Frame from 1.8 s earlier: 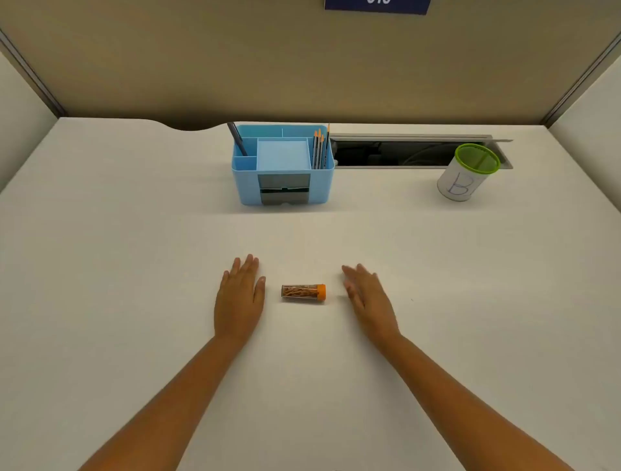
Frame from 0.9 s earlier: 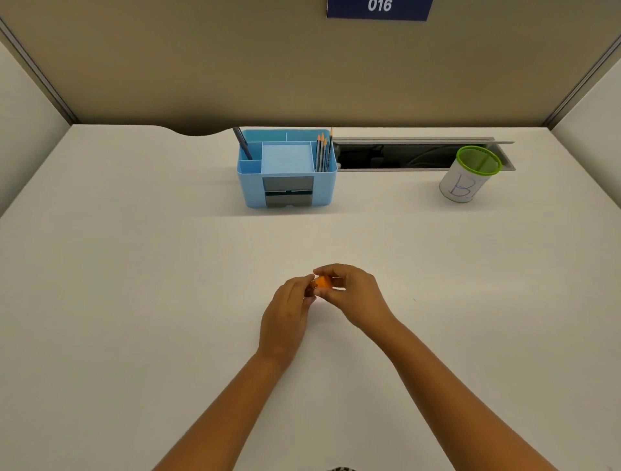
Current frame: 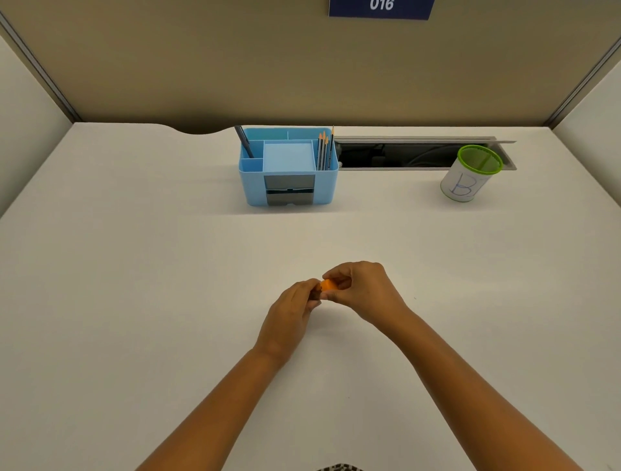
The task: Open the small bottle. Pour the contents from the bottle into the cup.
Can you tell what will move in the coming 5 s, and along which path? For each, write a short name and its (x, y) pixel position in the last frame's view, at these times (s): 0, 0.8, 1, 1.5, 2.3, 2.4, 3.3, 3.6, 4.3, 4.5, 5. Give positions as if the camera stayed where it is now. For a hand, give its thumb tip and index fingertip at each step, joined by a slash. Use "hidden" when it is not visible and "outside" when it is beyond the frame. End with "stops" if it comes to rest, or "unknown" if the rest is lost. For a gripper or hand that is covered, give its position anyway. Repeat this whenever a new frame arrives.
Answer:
small clear bottle: (316, 290) (314, 294) (315, 299) (316, 292) hidden hidden (320, 284) (307, 284) (314, 287) (315, 286) (320, 271)
orange bottle cap: (329, 286) (328, 289) (321, 289) (324, 281) (331, 279) (333, 282) (337, 270) (349, 266) (347, 295) (343, 302) (343, 302)
left hand: (317, 299)/(318, 281) (323, 303)/(321, 286) (326, 297)/(324, 281) (324, 292)/(331, 279) (336, 287)/(338, 298) (336, 292)/(342, 301) (337, 283)/(335, 298) (325, 277)/(313, 292) (328, 287)/(327, 273) (328, 287)/(328, 271) (329, 270)/(330, 247)
right hand: (319, 295)/(322, 275) (318, 299)/(321, 279) (313, 301)/(314, 280) (318, 288)/(315, 274) (313, 271)/(329, 277) (315, 278)/(330, 281) (315, 262)/(328, 264) (331, 257)/(336, 263) (339, 292)/(339, 283) (335, 291)/(339, 279) (339, 264)/(324, 268)

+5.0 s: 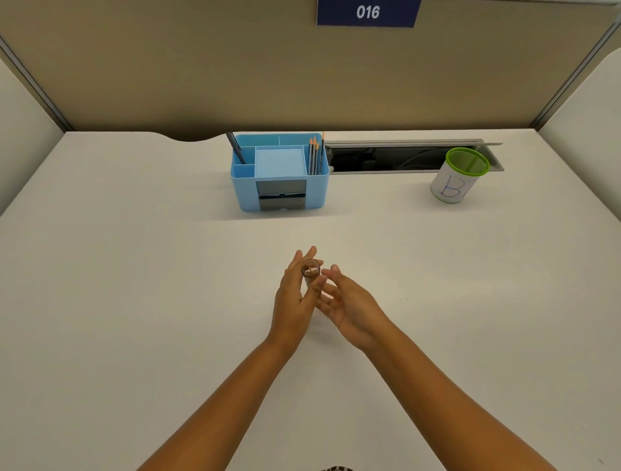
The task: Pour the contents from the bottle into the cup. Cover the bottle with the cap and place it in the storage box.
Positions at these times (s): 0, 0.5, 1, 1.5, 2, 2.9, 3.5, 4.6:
small clear bottle: (311, 274) (355, 246) (483, 153) (501, 147) (487, 138) (345, 276) (363, 288) (339, 278)
orange bottle cap: (336, 304) (336, 304) (336, 304) (336, 304) (336, 304) (336, 304) (336, 304) (313, 281)
left hand: (321, 273)/(321, 250) (337, 278)/(313, 247) (314, 301)/(308, 272) (314, 302)/(308, 274) (314, 301)/(308, 276) (325, 307)/(314, 279) (348, 314)/(337, 282) (319, 289)/(321, 262)
right hand: (330, 267)/(316, 271) (359, 243)/(347, 246) (506, 165)/(500, 162) (501, 145)/(518, 137) (483, 142)/(489, 127) (362, 272)/(351, 276) (377, 287)/(369, 292) (340, 279)/(354, 266)

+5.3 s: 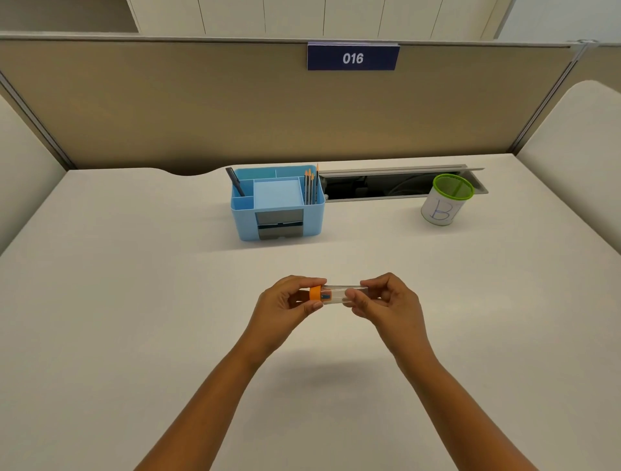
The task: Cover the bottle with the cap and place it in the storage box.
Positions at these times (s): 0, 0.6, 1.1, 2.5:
small clear bottle: (343, 294) (337, 295) (336, 292) (285, 195)
orange bottle cap: (315, 294) (311, 284) (310, 282) (271, 195)
left hand: (322, 301)/(327, 279) (314, 284)/(322, 267) (313, 283)/(321, 272) (277, 199)/(271, 193)
right hand: (348, 292)/(359, 286) (336, 300)/(349, 298) (334, 295)/(346, 290) (295, 196)/(289, 188)

